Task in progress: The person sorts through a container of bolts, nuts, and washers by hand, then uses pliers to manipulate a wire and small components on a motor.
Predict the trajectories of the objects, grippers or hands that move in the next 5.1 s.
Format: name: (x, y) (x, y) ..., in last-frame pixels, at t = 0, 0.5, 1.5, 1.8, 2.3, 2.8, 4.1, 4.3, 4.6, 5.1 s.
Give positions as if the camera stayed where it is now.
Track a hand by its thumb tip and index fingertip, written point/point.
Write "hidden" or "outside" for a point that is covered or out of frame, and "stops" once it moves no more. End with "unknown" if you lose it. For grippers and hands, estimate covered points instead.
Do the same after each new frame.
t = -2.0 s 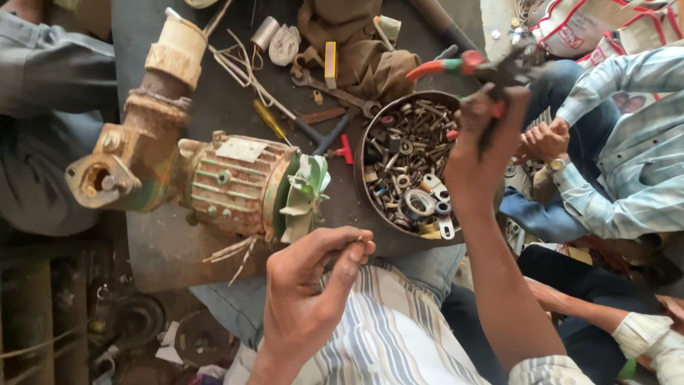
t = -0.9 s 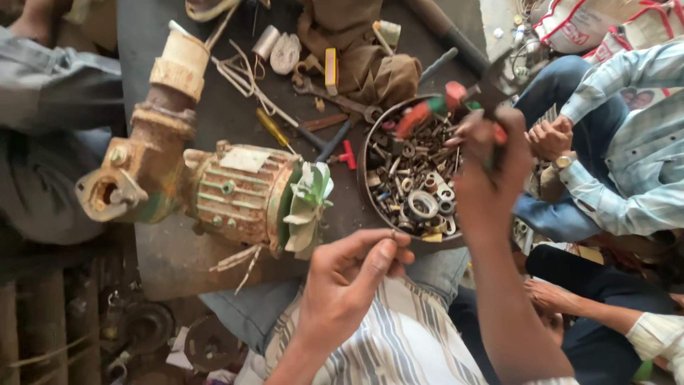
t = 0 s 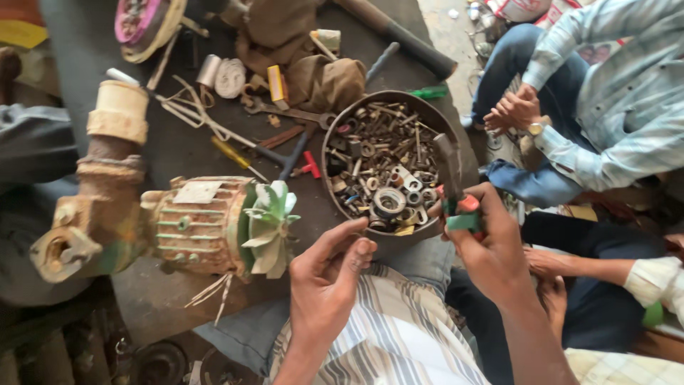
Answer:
pliers with red and green handles: (456, 198) (438, 220) (418, 235) (422, 237) (426, 244) (420, 258) (426, 269) (426, 269) (404, 271) (344, 240)
short thin wire pin: (363, 235) (367, 219) (371, 226) (370, 230) (374, 242) (366, 260) (374, 275) (374, 275) (351, 274) (369, 263)
left hand: (365, 244)/(365, 224) (358, 222)/(359, 212) (358, 231)/(358, 223) (354, 234)/(355, 227) (359, 247)/(361, 236) (356, 256)/(356, 259) (355, 280)/(359, 279) (361, 276)/(359, 280) (335, 270)/(337, 274) (360, 256)/(373, 253)
right hand: (450, 223)/(448, 204) (449, 247)/(425, 224) (433, 256)/(426, 232) (437, 254)/(429, 234) (444, 260)/(439, 242) (435, 277)/(435, 255) (439, 276)/(441, 260) (445, 273)/(435, 257) (427, 281)/(415, 265) (377, 293)/(372, 254)

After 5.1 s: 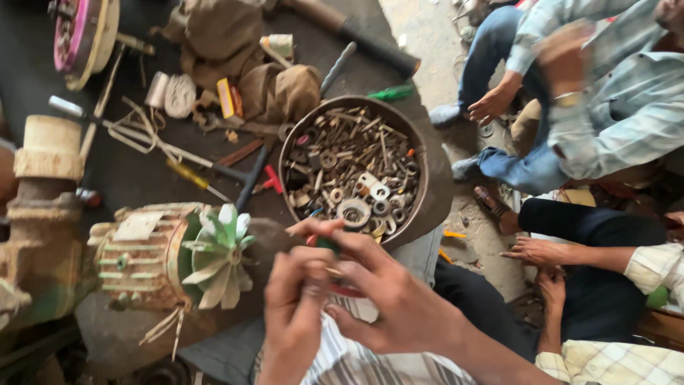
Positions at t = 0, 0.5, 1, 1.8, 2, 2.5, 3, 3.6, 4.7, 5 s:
pliers with red and green handles: (305, 251) (291, 269) (128, 217) (161, 214) (160, 212) (154, 215) (147, 209) (165, 206) (173, 203) (176, 199)
short thin wire pin: (332, 273) (332, 279) (175, 208) (207, 202) (204, 200) (197, 203) (186, 191) (196, 195) (202, 194) (208, 193)
small steel spanner: hidden hidden hidden (391, 212) (363, 180) (384, 202) (404, 174) (413, 174) (382, 125) (415, 151)
small white tape roll: (354, 213) (354, 213) (354, 213) (354, 213) (327, 206) hidden hidden hidden hidden hidden
left hand: (323, 266)/(337, 262) (318, 269)/(324, 270) (158, 200)/(179, 202) (190, 190)/(202, 199) (185, 193)/(199, 200) (182, 193)/(193, 202) (168, 184)/(184, 198) (183, 184)/(194, 192) (191, 180)/(200, 197) (195, 179)/(204, 192)
right hand: (344, 304)/(333, 264) (376, 141)/(385, 129) (366, 162)/(385, 148) (404, 212)/(402, 202) (378, 195)/(372, 185) (381, 215)/(385, 206) (397, 180)/(404, 168) (406, 171)/(413, 160) (386, 132)/(396, 122) (418, 160)/(421, 149)

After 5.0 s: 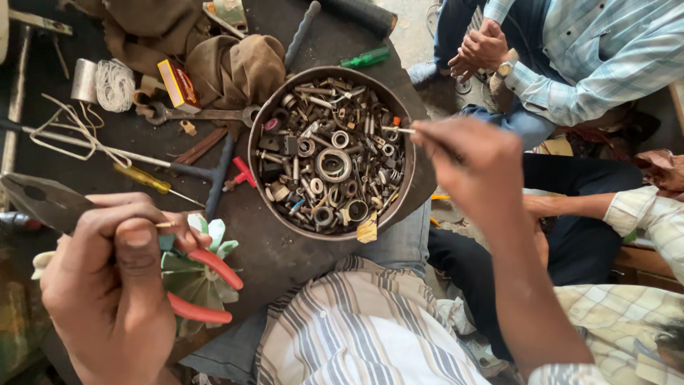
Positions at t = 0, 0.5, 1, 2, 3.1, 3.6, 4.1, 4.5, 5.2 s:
pliers with red and green handles: (123, 241) (120, 243) (118, 242) (116, 241) (118, 243) (131, 223) (121, 223) (115, 226) (118, 229)
small steel spanner: (406, 130) (333, 222) (358, 158) (384, 180) (389, 105) (401, 148) (379, 148) (363, 149) (424, 120)
right hand: (411, 140)/(413, 128) (345, 226)/(332, 205) (368, 154)/(366, 152) (398, 160)/(385, 156) (400, 100)/(396, 96) (406, 140)/(403, 133) (356, 167)/(355, 143) (359, 157)/(359, 144) (427, 103)/(413, 107)

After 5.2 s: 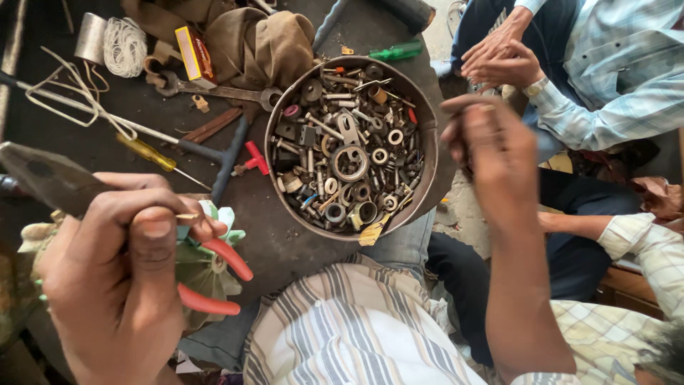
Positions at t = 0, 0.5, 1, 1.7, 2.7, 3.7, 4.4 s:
pliers with red and green handles: (128, 222) (140, 224) (142, 224) (140, 236) (130, 240) (116, 258) (120, 250)
short thin wire pin: (187, 216) (183, 221) (183, 214) (188, 218) (183, 223) (178, 238) (185, 236)
small steel spanner: (454, 134) (373, 218) (396, 194) (380, 189) (388, 142) (372, 147) (374, 144)
left hand: (166, 200)/(179, 204) (163, 209)/(176, 206) (157, 203)/(173, 210) (169, 204)/(178, 215) (161, 208)/(171, 218) (149, 238)/(173, 236) (161, 233)/(173, 231)
right hand: (462, 117)/(444, 118) (390, 217)/(386, 205) (410, 192)/(416, 186) (395, 187)/(406, 182) (412, 156)/(434, 162) (372, 150)/(394, 154) (379, 141)/(399, 136)

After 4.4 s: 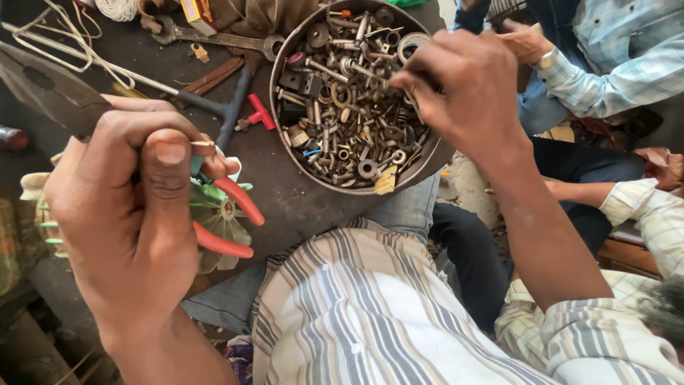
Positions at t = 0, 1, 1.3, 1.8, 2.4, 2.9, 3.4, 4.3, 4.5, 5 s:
pliers with red and green handles: (134, 150) (155, 145) (155, 146) (151, 146) (151, 137) (150, 141) (150, 154) (143, 150) (138, 144) (118, 184)
short thin wire pin: (202, 143) (195, 136) (203, 136) (206, 137) (206, 131) (200, 130) (206, 136) (202, 139) (200, 136) (149, 171)
small steel spanner: (391, 81) (423, 141) (389, 101) (377, 124) (409, 99) (382, 122) (425, 77) (369, 149) (399, 119) hidden
yellow paper scrap: (386, 180) (387, 160) (317, 155) (312, 136) stops
left hand: (178, 128)/(188, 142) (171, 119)/(186, 133) (181, 114)/(189, 135) (183, 108)/(193, 138) (184, 103)/(195, 132) (175, 105)/(187, 129) (189, 113)/(193, 136) (180, 114)/(188, 129) (180, 111)/(191, 130) (133, 166)/(160, 155)
right hand: (397, 77)/(419, 72) (422, 144)/(432, 135) (399, 99)/(406, 101) (386, 112)/(401, 111) (403, 94)/(424, 97) (381, 113)/(401, 108) (430, 74)/(432, 80) (382, 143)/(392, 142) (403, 122)/(414, 119) (400, 145)/(411, 122)

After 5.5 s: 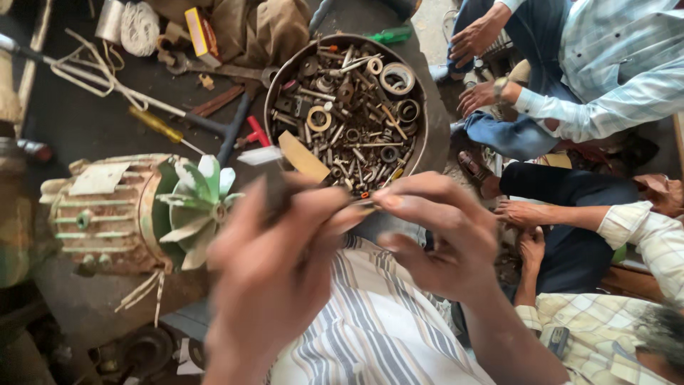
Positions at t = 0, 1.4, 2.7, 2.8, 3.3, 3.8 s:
pliers with red and green handles: (280, 214) (309, 133) (315, 128) stops
short thin wire pin: (366, 205) hidden (363, 190) (351, 203) (291, 254) (231, 213)
left hand: (337, 208)/(328, 194) (349, 172)/(331, 140) (352, 205)/(349, 190) (335, 220)/(330, 212) (284, 269)/(277, 269) (229, 254)/(211, 230)
right hand: (379, 229)/(393, 193) (371, 106)/(370, 90) (377, 196)/(377, 178) (360, 213)/(362, 187) (315, 235)/(297, 234) (244, 220)/(238, 208)

